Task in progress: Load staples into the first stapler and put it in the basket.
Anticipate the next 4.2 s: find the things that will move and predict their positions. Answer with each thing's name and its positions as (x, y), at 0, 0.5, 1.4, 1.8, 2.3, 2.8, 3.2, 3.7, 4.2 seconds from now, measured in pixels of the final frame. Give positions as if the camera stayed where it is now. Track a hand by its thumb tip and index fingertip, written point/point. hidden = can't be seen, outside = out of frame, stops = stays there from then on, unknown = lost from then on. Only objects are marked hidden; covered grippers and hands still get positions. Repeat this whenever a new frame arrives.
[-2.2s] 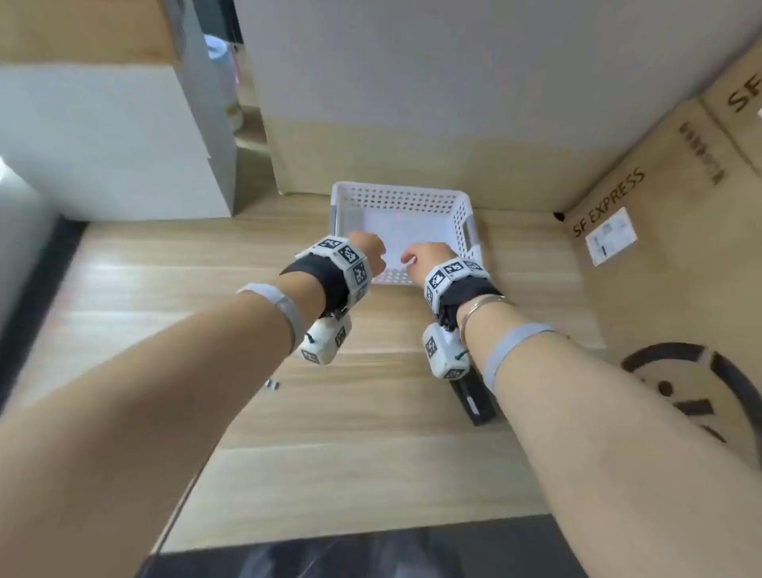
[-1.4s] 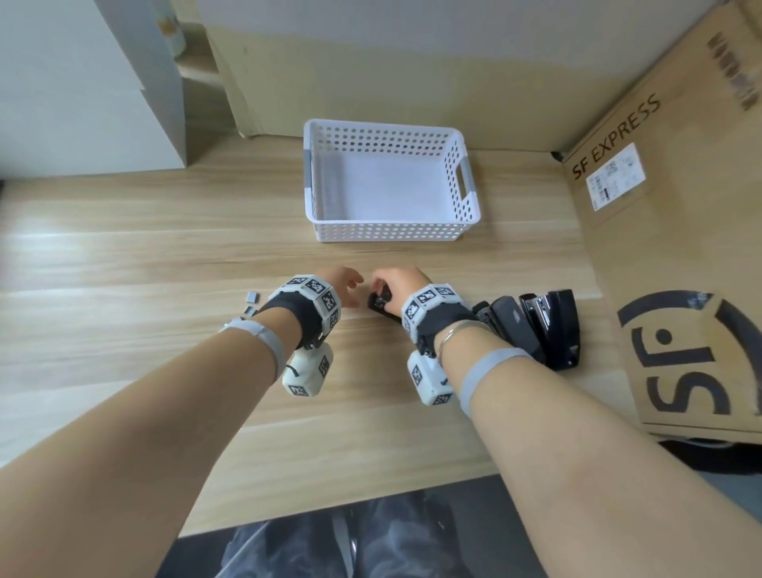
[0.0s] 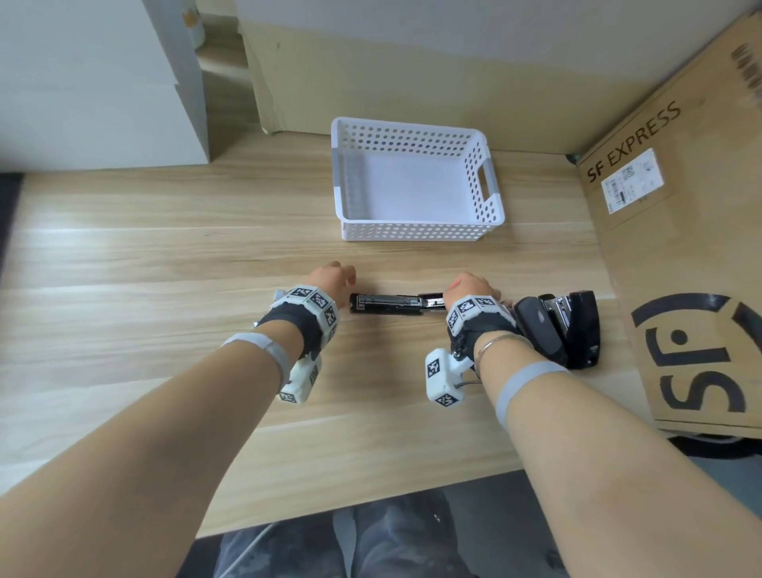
small staple strip: hidden hidden (364, 277) (373, 297) (371, 297) hidden hidden hidden hidden
small staple strip: hidden hidden hidden hidden hidden hidden (308, 309) (359, 289) (370, 292)
left hand: (338, 301)/(349, 282) (272, 288)/(279, 283) (366, 288)/(358, 272) (364, 302)/(358, 291) (364, 301)/(358, 292) (361, 301)/(356, 290) (304, 313)/(308, 294) (352, 294)/(351, 287) (365, 300)/(363, 283)
right hand: (455, 292)/(451, 292) (403, 280)/(402, 266) (363, 286)/(365, 275) (386, 295)/(377, 294) (379, 299)/(379, 298) (411, 294)/(397, 289) (398, 286)/(378, 285) (363, 293)/(356, 285) (382, 290)/(377, 290)

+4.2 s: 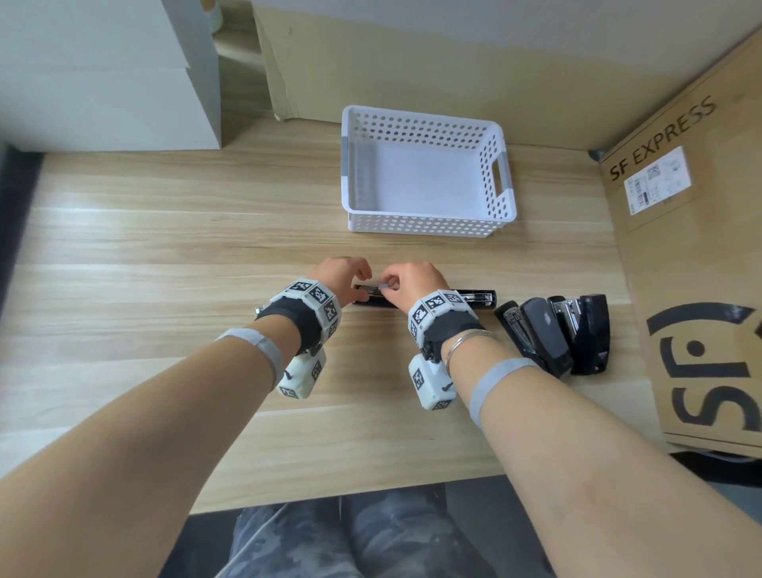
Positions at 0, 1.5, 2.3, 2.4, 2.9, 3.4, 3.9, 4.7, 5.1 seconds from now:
small staple strip: hidden hidden (358, 281) (364, 278) (372, 290) (371, 293) (370, 293) hidden hidden
left hand: (367, 293)/(366, 276) (283, 311)/(293, 305) (354, 276)/(353, 275) (361, 273)/(361, 272) (364, 297)/(365, 285) (363, 297)/(363, 286) (364, 298)/(364, 288) (290, 304)/(297, 296) (350, 284)/(353, 271)
right hand: (384, 283)/(380, 283) (398, 286)/(380, 286) (363, 288)/(362, 277) (364, 283)/(367, 272) (382, 292)/(378, 288) (380, 293)/(379, 295) (382, 292)/(381, 293) (386, 279)/(376, 287) (361, 289)/(362, 281)

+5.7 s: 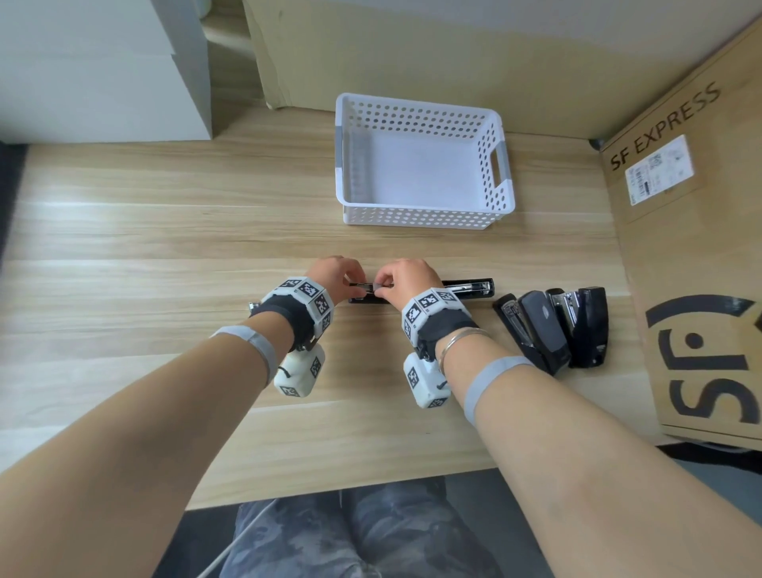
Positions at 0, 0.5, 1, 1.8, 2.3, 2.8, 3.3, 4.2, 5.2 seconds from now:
small staple strip: hidden hidden hidden (310, 295) (331, 290) (329, 290) (347, 277) (371, 286) (364, 289)
left hand: (364, 291)/(360, 280) (364, 291)/(357, 282) (300, 288)/(316, 281) (301, 294)/(303, 289) (331, 290)/(325, 282) (328, 283)/(326, 281) (342, 276)/(341, 271) (357, 292)/(359, 278) (358, 294)/(356, 284)
right hand: (377, 288)/(374, 290) (375, 283)/(377, 287) (385, 274)/(373, 277) (384, 275)/(371, 280) (370, 283)/(360, 283) (348, 286)/(343, 274) (350, 281)/(346, 266) (375, 290)/(369, 281) (367, 283)/(365, 283)

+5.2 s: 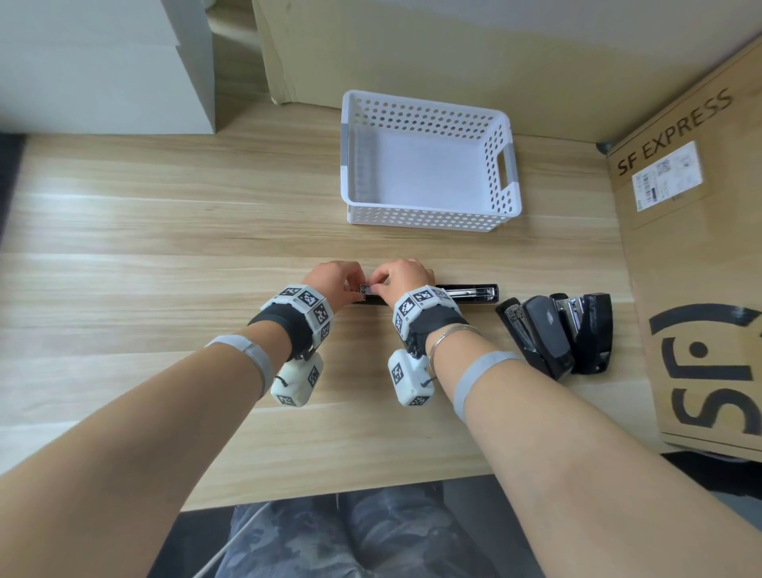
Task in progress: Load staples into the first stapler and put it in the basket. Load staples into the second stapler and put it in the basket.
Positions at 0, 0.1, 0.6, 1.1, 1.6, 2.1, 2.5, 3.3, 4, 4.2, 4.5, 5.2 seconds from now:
slim black stapler: (426, 294) (426, 294) (416, 296) (391, 290) (372, 288) (383, 278) (395, 145) (367, 156) (368, 166) stops
black and grey stapler: (538, 335) (538, 335) (538, 335) (538, 335) (538, 335) (538, 335) hidden hidden hidden (522, 309) (481, 295) (396, 292)
left hand: (361, 295)/(359, 284) (359, 293)/(359, 282) (359, 296)/(362, 277) (361, 295)/(363, 277) (361, 293)/(361, 275) (362, 283)/(369, 257) (337, 139)/(347, 116) (348, 143)/(341, 126) (380, 212)/(394, 209) (391, 252)/(408, 252) (390, 284)/(396, 269) (376, 305)/(377, 278)
right hand: (370, 284)/(368, 284) (379, 282)/(375, 288) (472, 314)/(449, 280) (401, 290)/(395, 269) (376, 297)/(375, 283) (407, 293)/(404, 278) (402, 185)/(416, 165) (358, 184)/(379, 172) (506, 277)/(507, 265) (527, 313)/(529, 298) (495, 294)/(485, 282) (409, 296)/(384, 274)

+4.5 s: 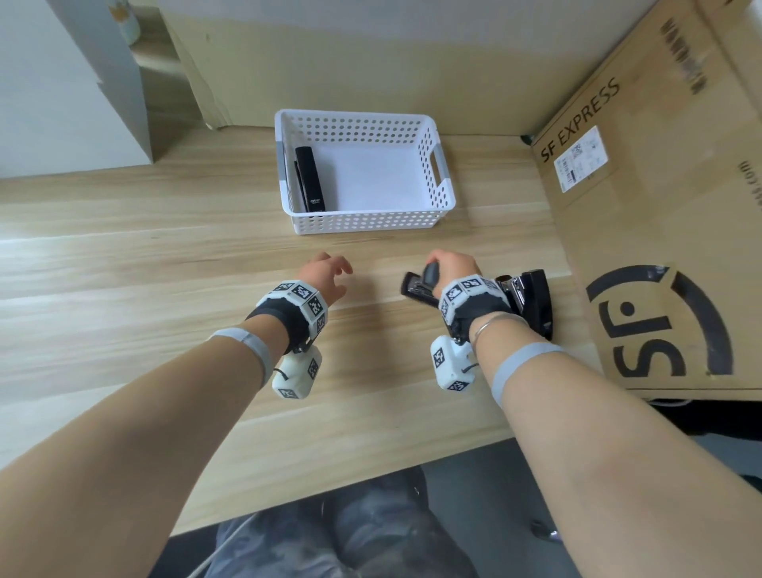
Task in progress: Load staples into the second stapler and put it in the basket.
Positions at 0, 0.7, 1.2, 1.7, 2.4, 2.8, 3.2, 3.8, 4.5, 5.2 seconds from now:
black and grey stapler: (426, 286) (345, 294) (389, 288) (399, 290) (407, 283) (407, 283) (407, 283) (411, 281) stops
small staple strip: hidden hidden hidden hidden (292, 303) (296, 303) (301, 294) (351, 298) (347, 295) (354, 286)
left hand: (343, 288)/(347, 272) (332, 309)/(331, 284) (334, 309)/(331, 287) (330, 306)/(333, 281) (294, 307)/(290, 295) (294, 305)/(291, 298) (302, 296)/(296, 287) (346, 313)/(340, 295) (342, 307)/(336, 294) (355, 291)/(345, 287)
right hand: (441, 283)/(431, 274) (359, 295)/(334, 278) (445, 274)/(426, 254) (446, 287)/(428, 263) (362, 265)/(341, 271) (332, 287)/(316, 292) (301, 298)/(302, 291) (359, 295)/(353, 292) stops

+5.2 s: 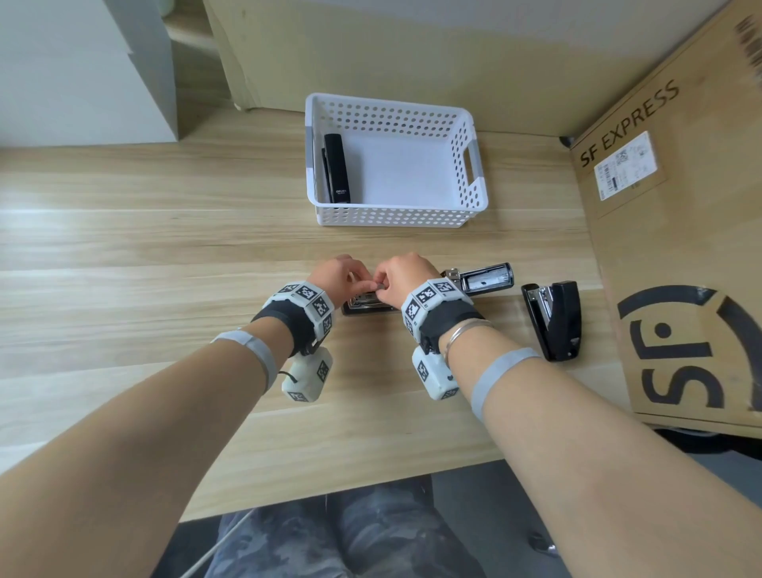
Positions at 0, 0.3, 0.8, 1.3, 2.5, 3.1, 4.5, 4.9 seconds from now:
small staple strip: hidden hidden hidden (331, 297) (369, 295) hidden hidden hidden
left hand: (375, 289)/(365, 283) (364, 303)/(359, 289) (330, 302)/(336, 280) (330, 290)/(328, 285) (358, 297)/(355, 287) (341, 300)/(346, 282) (351, 284)/(350, 277) (363, 283)/(358, 274)
right hand: (378, 288)/(374, 287) (385, 291)/(373, 295) (385, 291)/(381, 292) (388, 283)/(369, 282) (379, 294)/(372, 290) (376, 287)/(370, 289) (360, 284)/(358, 274) (360, 282)/(364, 271)

